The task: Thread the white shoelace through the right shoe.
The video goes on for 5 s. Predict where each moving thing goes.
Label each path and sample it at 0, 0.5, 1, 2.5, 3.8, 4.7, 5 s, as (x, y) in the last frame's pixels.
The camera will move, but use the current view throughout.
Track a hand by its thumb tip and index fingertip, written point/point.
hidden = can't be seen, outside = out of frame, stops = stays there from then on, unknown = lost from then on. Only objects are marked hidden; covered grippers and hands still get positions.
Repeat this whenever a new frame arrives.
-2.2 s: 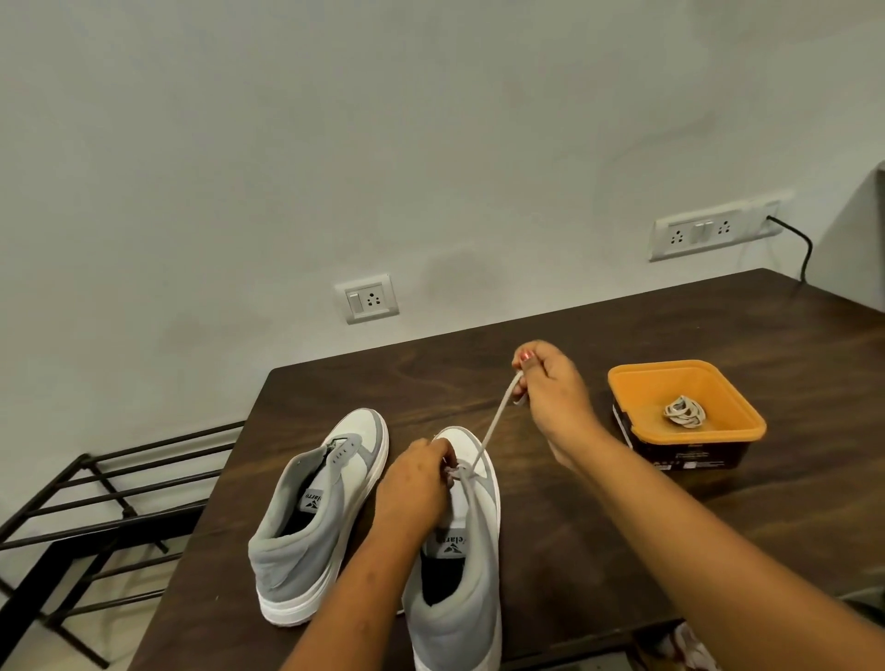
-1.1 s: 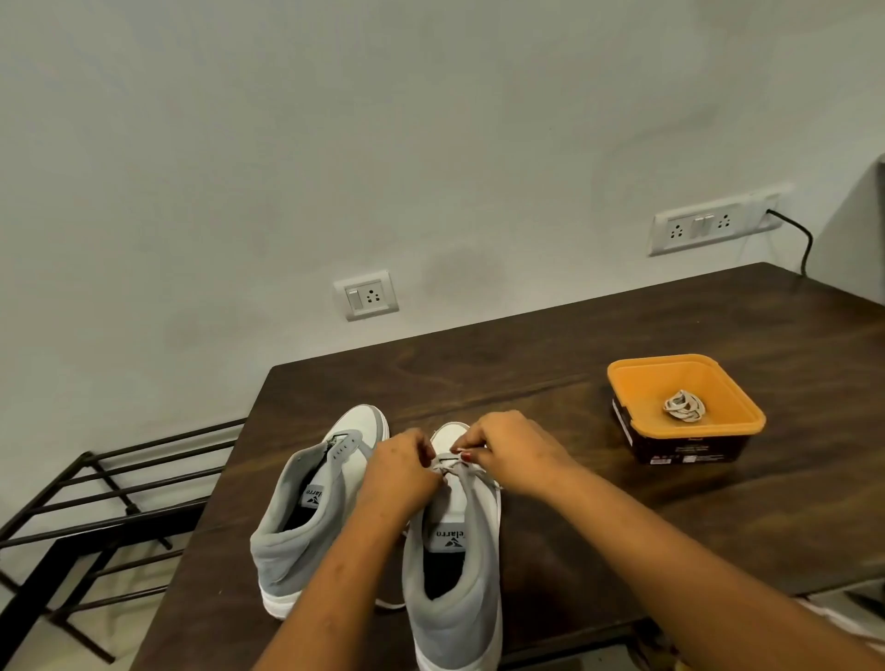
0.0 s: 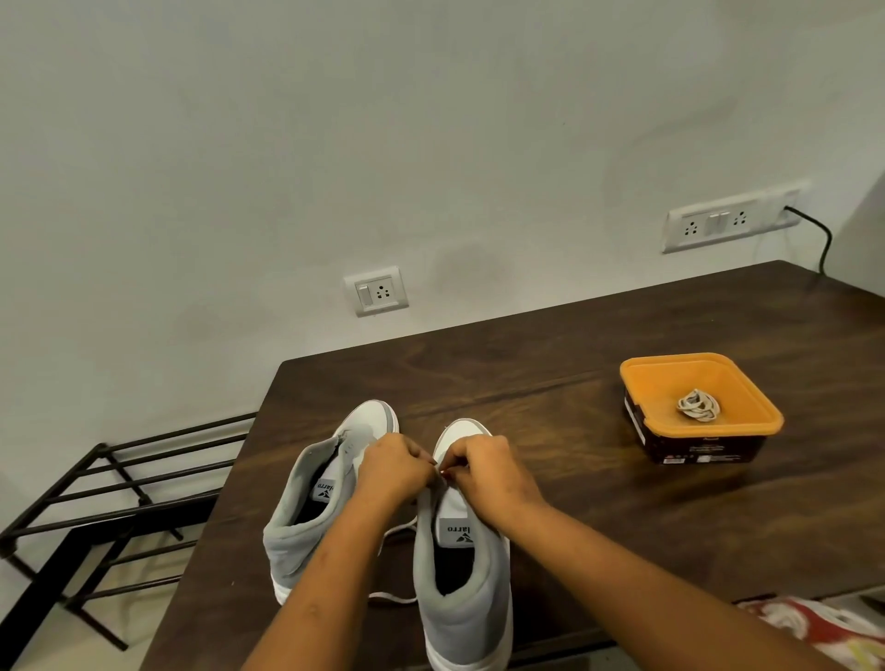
white shoelace: (437, 473) (452, 468) (448, 471) (436, 476) (429, 457) (444, 473) (444, 475)
left hand: (431, 476)/(438, 472) (432, 460)/(430, 459) (435, 464)/(426, 476) (433, 477)/(434, 482) (416, 399)/(406, 423) (415, 465)/(432, 461) (424, 475)/(432, 482)
right hand: (451, 469)/(435, 470) (463, 465)/(448, 470) (460, 473)/(443, 475) (451, 477)/(434, 474) (458, 473)/(437, 473) (450, 508)/(452, 468) (472, 493)/(462, 474)

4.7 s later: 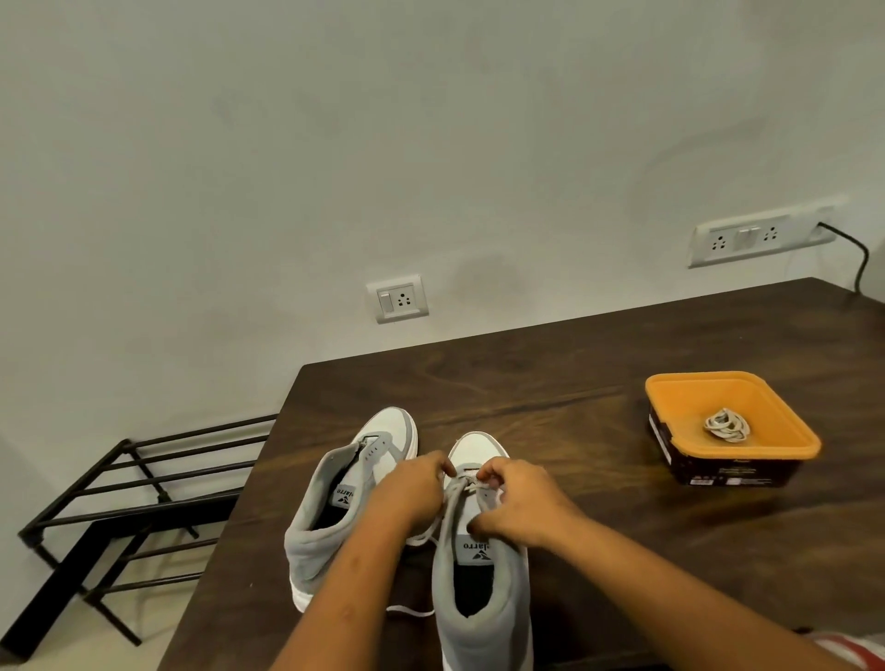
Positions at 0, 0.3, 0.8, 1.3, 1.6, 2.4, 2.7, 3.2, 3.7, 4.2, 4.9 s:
white shoelace: (463, 484) (463, 486) (440, 467) (449, 459) (438, 451) (469, 471) (482, 474) (470, 479) (483, 477) stops
left hand: (435, 475)/(451, 471) (443, 485)/(451, 492) (430, 422)/(435, 455) (428, 421)/(416, 409) (370, 449)/(363, 430) (461, 450)/(445, 465) (489, 456)/(492, 458) (461, 465)/(468, 472) (466, 471)/(472, 470) (472, 472)/(474, 475) (474, 470)/(476, 484)
right hand: (470, 520)/(471, 479) (492, 506)/(481, 486) (490, 508)/(483, 488) (474, 438)/(462, 460) (509, 417)/(501, 436) (511, 445)/(497, 452) (488, 460)/(486, 458) (462, 512)/(477, 494) (497, 495)/(492, 491) (504, 497)/(492, 497) (507, 496)/(492, 500)

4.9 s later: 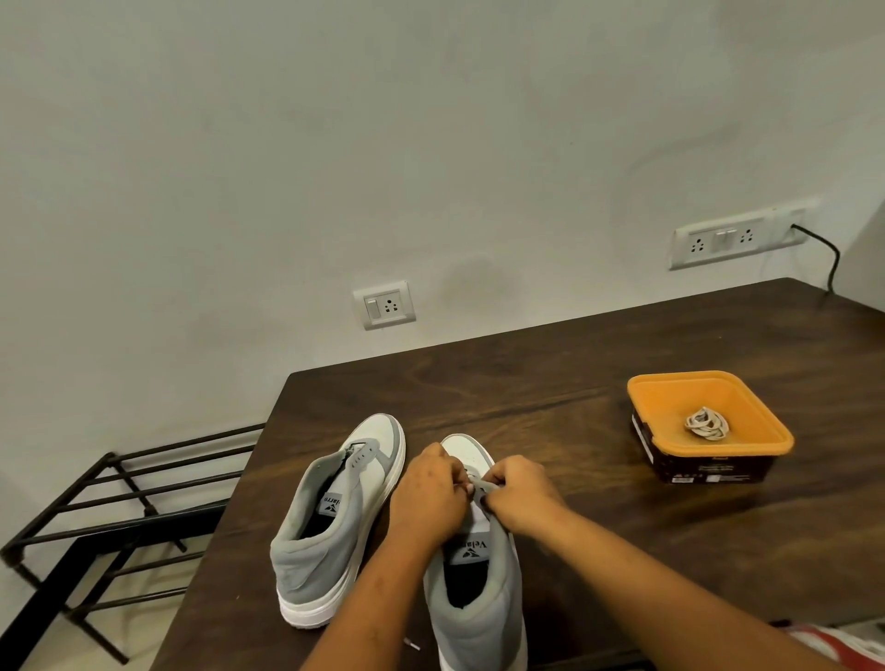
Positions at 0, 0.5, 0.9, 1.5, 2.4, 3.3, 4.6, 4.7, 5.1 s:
left hand: (461, 474)/(463, 488) (468, 479)/(465, 490) (465, 476)/(464, 480) (463, 464)/(469, 468) (463, 472)/(466, 465) (471, 469)/(464, 461) (468, 473)/(475, 471) (467, 470)/(474, 466) (471, 481)/(467, 461)
right hand: (493, 499)/(479, 504) (487, 498)/(477, 502) (471, 498)/(477, 506) (487, 482)/(478, 491) (473, 469)/(482, 496) (498, 509)/(474, 502) (493, 482)/(477, 488) (488, 483)/(477, 486) (515, 476)/(499, 467)

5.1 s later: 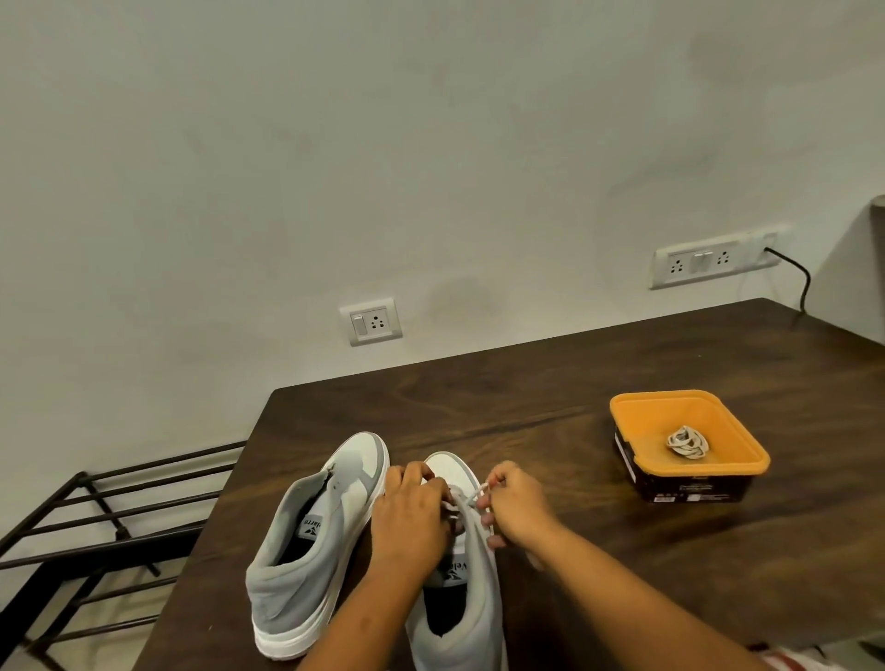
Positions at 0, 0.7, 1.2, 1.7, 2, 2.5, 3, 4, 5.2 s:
white shoelace: (470, 501) (529, 470) (529, 480) (534, 539) (467, 507) (450, 505) (435, 508) (423, 516) (414, 520)
grey and white sneaker: (458, 569) (454, 572) (454, 586) stops
left hand: (454, 502)/(450, 482) (431, 498)/(433, 484) (432, 499)/(422, 492) (422, 531)/(439, 508) (415, 509)/(425, 485) (418, 518)/(423, 522) (409, 523)/(419, 522) (412, 519)/(424, 520) (384, 490)/(388, 498)
right hand: (498, 497)/(482, 488) (668, 332)/(655, 310) (631, 373)/(609, 348) (525, 440)/(520, 435) (479, 501)/(468, 506) (469, 506)/(465, 513) (442, 505)/(433, 504) (436, 502)/(427, 504) (437, 527)/(433, 493)

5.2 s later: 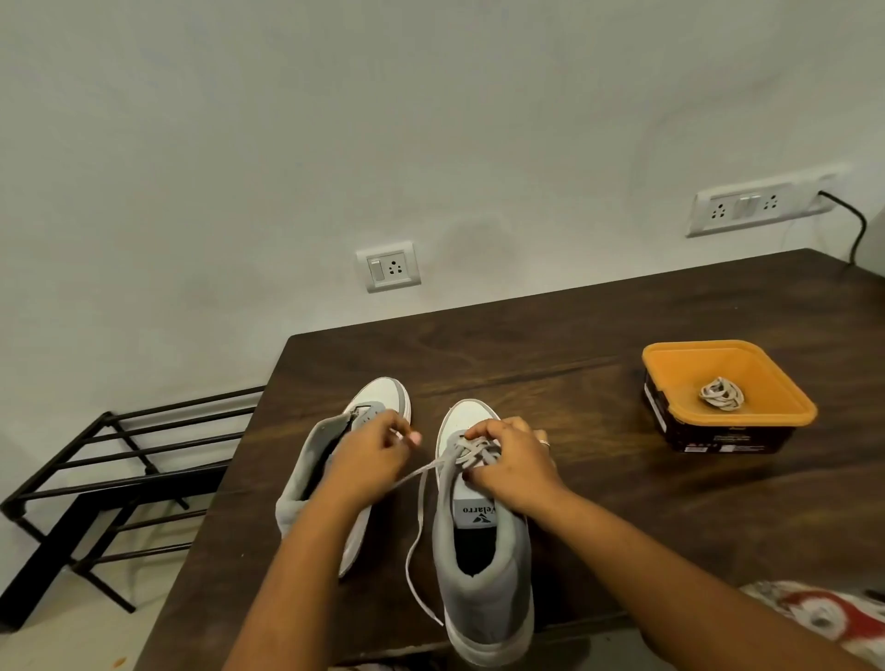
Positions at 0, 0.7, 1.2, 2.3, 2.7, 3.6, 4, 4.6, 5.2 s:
white shoelace: (442, 461) (419, 452) (451, 463) (446, 442) (479, 430) (491, 454) (491, 456) (499, 459) (508, 445)
left hand: (412, 430)/(416, 439) (295, 365)/(297, 394) (432, 480)/(429, 461) (396, 398)/(404, 416) (476, 412)/(486, 413) (482, 441)/(487, 440) (489, 444)/(477, 455) (491, 447)/(491, 449) (468, 449)/(466, 427)
right hand: (465, 469)/(460, 436) (477, 467)/(470, 432) (476, 466)/(471, 431) (487, 394)/(473, 413) (482, 406)/(483, 419) (507, 470)/(496, 464) (505, 469)/(497, 464) (495, 456)/(491, 465) (591, 386)/(577, 374)

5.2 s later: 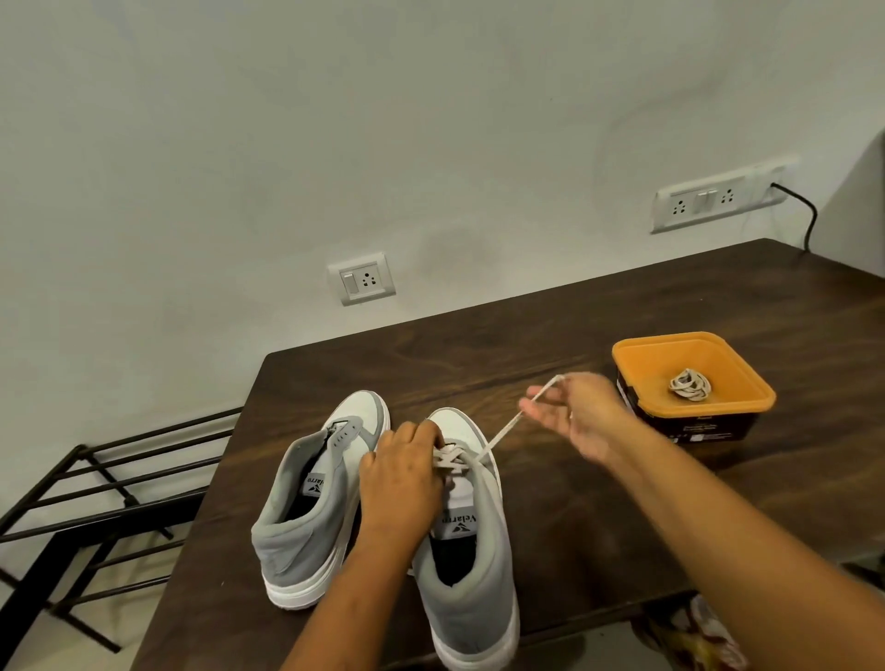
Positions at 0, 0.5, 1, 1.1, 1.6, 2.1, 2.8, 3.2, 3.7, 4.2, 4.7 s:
white shoelace: (484, 451) (466, 454) (481, 460) (486, 460) (464, 459) (483, 441) (474, 459) (457, 457) (461, 458) (460, 460) (454, 457)
left hand: (444, 458)/(440, 436) (443, 463)/(432, 456) (437, 468)/(433, 453) (439, 476)/(430, 464) (451, 483)/(428, 467) (435, 473)/(423, 480) (416, 477)/(426, 480) (418, 476)/(422, 478) (458, 472)/(455, 491) (458, 487)/(448, 498) (440, 485)/(433, 473)
right hand: (560, 387)/(546, 376) (503, 444)/(492, 440) (530, 464)/(525, 475) (522, 459)/(522, 468) (481, 453)/(485, 473) (503, 339)/(496, 372) (482, 437)/(466, 427) (497, 479)/(484, 478) (484, 472)/(474, 474) (484, 458)/(469, 462) (470, 444)/(468, 434)

